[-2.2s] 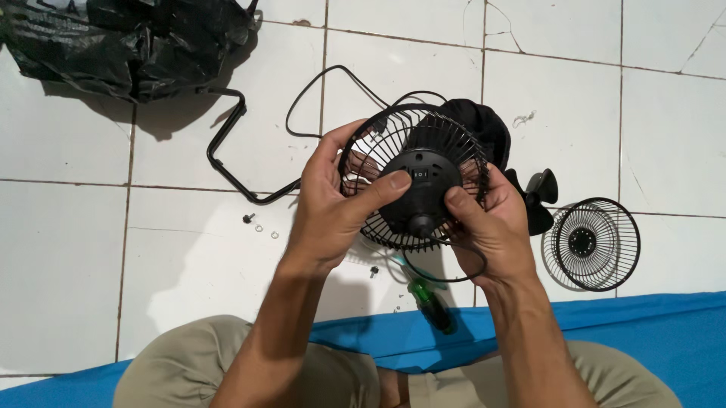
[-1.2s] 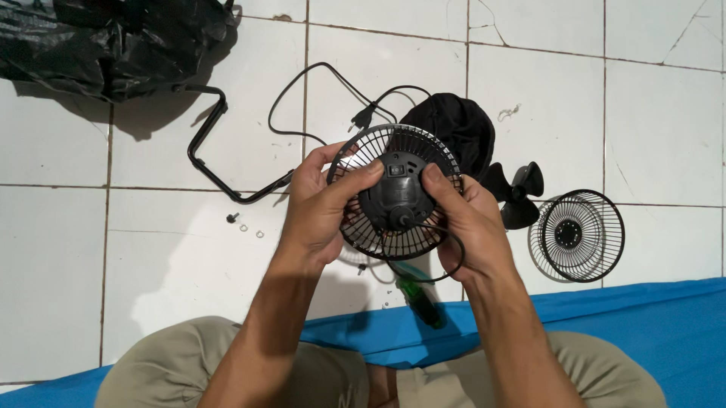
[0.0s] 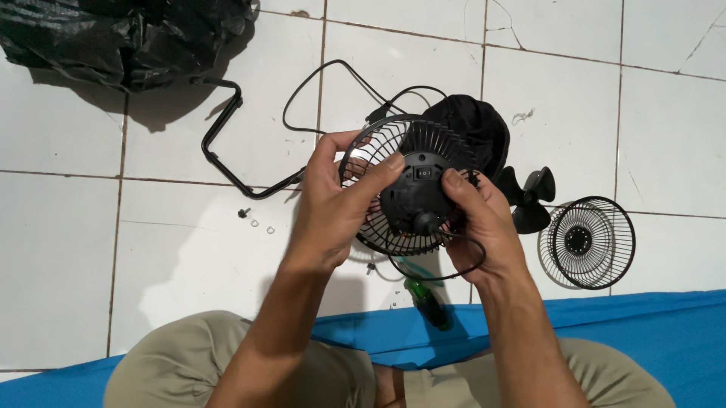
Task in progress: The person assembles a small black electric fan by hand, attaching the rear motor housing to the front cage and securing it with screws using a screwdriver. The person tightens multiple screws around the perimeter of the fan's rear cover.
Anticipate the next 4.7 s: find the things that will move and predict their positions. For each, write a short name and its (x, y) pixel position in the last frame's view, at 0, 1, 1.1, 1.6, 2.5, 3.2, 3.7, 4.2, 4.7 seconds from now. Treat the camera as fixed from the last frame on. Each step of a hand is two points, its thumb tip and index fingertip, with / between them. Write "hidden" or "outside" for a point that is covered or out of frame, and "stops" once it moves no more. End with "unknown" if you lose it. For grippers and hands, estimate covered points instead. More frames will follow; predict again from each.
black wire rear fan cage: (408, 185) (399, 177) (403, 174) (412, 170) (410, 167) (404, 193) (400, 185) (400, 184) (405, 167)
fan motor with black housing and cord: (420, 194) (404, 177) (410, 171) (423, 164) (417, 164) (406, 168) (399, 168) (397, 162) (403, 163)
left hand: (397, 161)/(377, 141) (366, 145)/(353, 124) (360, 139)/(358, 121) (347, 140)/(363, 122) (363, 150)/(358, 122) (356, 149)/(358, 141) (342, 141)/(360, 152) (349, 139)/(364, 143) (383, 157)/(354, 113)
right hand: (452, 175)/(443, 173) (466, 164)/(442, 164) (472, 159)/(447, 156) (489, 153)/(445, 149) (488, 165)/(444, 155) (468, 168)/(456, 169) (461, 172)/(438, 177) (468, 169)/(434, 176) (449, 178)/(469, 129)

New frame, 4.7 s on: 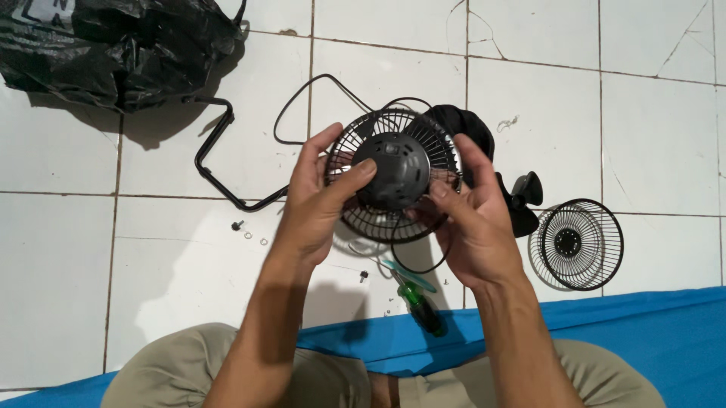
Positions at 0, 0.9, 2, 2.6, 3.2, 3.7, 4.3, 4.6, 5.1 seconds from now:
black wire rear fan cage: (394, 176) (330, 174) (341, 188) (362, 189) (370, 181) (349, 172) (329, 172) (342, 176) (388, 202)
fan motor with black housing and cord: (391, 171) (331, 180) (342, 190) (358, 190) (362, 184) (352, 179) (332, 179) (341, 182) (385, 211)
left hand: (372, 166)/(343, 124) (284, 142)/(340, 135) (299, 160)/(331, 153) (308, 168)/(338, 170) (303, 161)/(354, 163) (258, 161)/(343, 148) (279, 153)/(381, 138) (247, 178)/(362, 144) (339, 240)/(389, 149)
right hand: (436, 185)/(456, 136) (435, 206)/(479, 166) (405, 225)/(476, 166) (381, 225)/(445, 154) (374, 227)/(431, 146) (418, 206)/(465, 156) (449, 208)/(475, 155) (441, 206)/(478, 156) (372, 230)/(399, 157)

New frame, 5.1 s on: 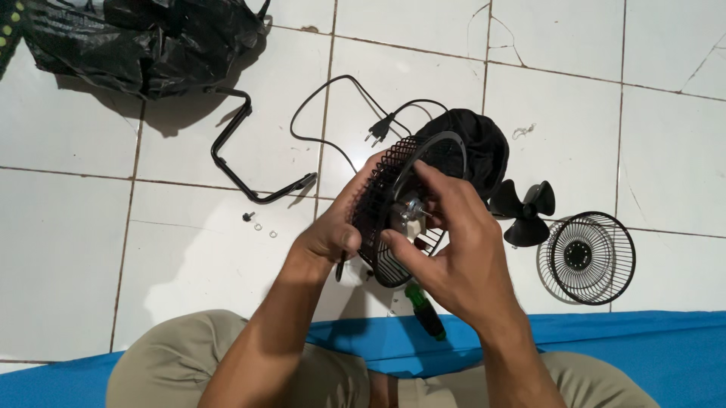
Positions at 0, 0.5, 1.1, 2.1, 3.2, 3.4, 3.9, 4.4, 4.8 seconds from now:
black wire rear fan cage: (406, 206) (407, 213) (380, 214) (427, 161) (456, 164) (466, 165) (430, 168) (415, 155) (424, 154)
fan motor with black housing and cord: (403, 215) (402, 219) (382, 211) (395, 181) (416, 180) (435, 187) (435, 193) (449, 184) (457, 177)
left hand: (355, 242)/(409, 152) (358, 235)/(413, 169) (306, 233)/(392, 172) (442, 219)/(386, 126) (452, 217)/(406, 139) (374, 176)/(358, 123) (389, 181)/(395, 173) (427, 198)/(424, 168) (434, 205)/(421, 152)
right hand: (388, 234)/(419, 162) (390, 236)/(411, 177) (372, 244)/(421, 171) (417, 218)/(431, 164) (459, 195)/(457, 175) (496, 201)/(473, 182) (484, 178)/(480, 156) (436, 189)/(467, 151) (444, 186)/(481, 154)

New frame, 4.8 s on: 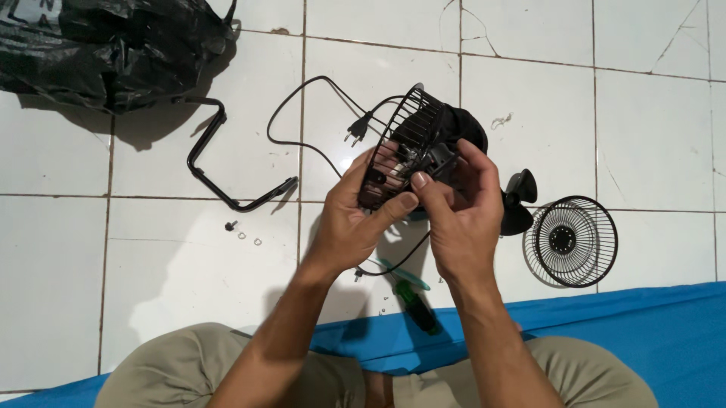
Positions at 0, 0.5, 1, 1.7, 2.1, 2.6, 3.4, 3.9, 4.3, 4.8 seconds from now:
black wire rear fan cage: (399, 147) (407, 152) (393, 160) (394, 161) (390, 162) (392, 165) (361, 170) (360, 168) (354, 168) (344, 130)
fan motor with black housing and cord: (434, 168) (434, 176) (413, 184) (413, 188) (406, 189) (407, 194) (410, 191) (423, 189) (429, 185) (436, 184)
left hand: (413, 197)/(397, 146) (396, 184)/(411, 165) (379, 174)/(371, 202) (380, 174)/(374, 197) (374, 166)/(370, 199) (389, 168)/(373, 200) (326, 141)/(335, 186) (321, 137)/(332, 184) (336, 145)/(346, 167) (321, 137)/(350, 144)
right hand: (422, 178)/(456, 144) (435, 172)/(457, 145) (416, 180)/(427, 158) (418, 175)/(428, 159) (419, 173)/(423, 164) (421, 175)/(419, 174) (434, 170)/(432, 172) (458, 170)/(422, 182) (464, 166)/(416, 177) (462, 168)/(414, 176)

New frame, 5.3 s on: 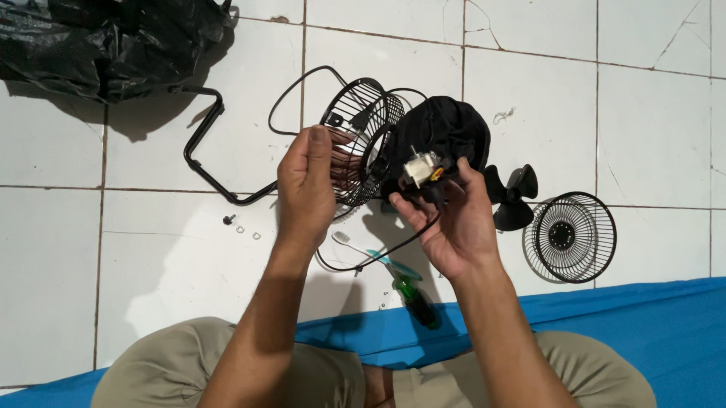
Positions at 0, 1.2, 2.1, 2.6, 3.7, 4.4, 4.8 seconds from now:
black wire rear fan cage: (360, 143) (386, 149) (381, 148) (373, 147) (387, 149) (391, 146) (384, 166)
fan motor with black housing and cord: (424, 177) (414, 182) (418, 179) (415, 179) (420, 174) (420, 172) (407, 187)
left hand: (317, 129)/(349, 144) (363, 148)/(375, 168) (343, 149)/(357, 179) (326, 145)/(337, 184) (336, 158)/(351, 182) (354, 171)/(357, 186) (366, 145)/(369, 173)
right hand: (465, 159)/(422, 165) (436, 171)/(448, 174) (425, 179)/(459, 166) (411, 190)/(456, 166) (410, 185)/(451, 150) (415, 177)/(448, 145) (414, 167)/(427, 158)

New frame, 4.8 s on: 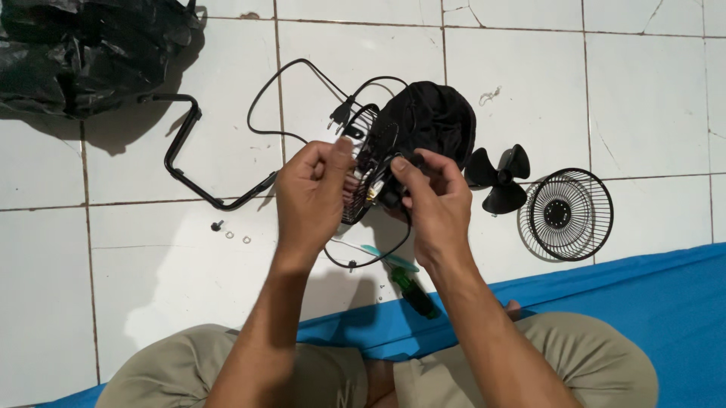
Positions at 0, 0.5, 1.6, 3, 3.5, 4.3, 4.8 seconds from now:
black wire rear fan cage: (365, 162) (371, 166) (368, 159) (327, 162) (328, 167) (335, 172) (330, 175)
fan motor with black housing and cord: (394, 181) (397, 186) (384, 189) (364, 184) (361, 192) (361, 199) (354, 204)
left hand: (344, 142)/(352, 171) (366, 155)/(374, 162) (360, 152)/(376, 156) (255, 184)/(307, 119) (272, 211)/(306, 118) (275, 224)/(308, 121) (262, 235)/(292, 115)
right hand: (398, 160)/(413, 149) (411, 158)/(413, 165) (397, 163)/(400, 153) (339, 210)/(390, 156) (334, 221)/(401, 164) (336, 222)/(387, 168) (324, 236)/(412, 192)

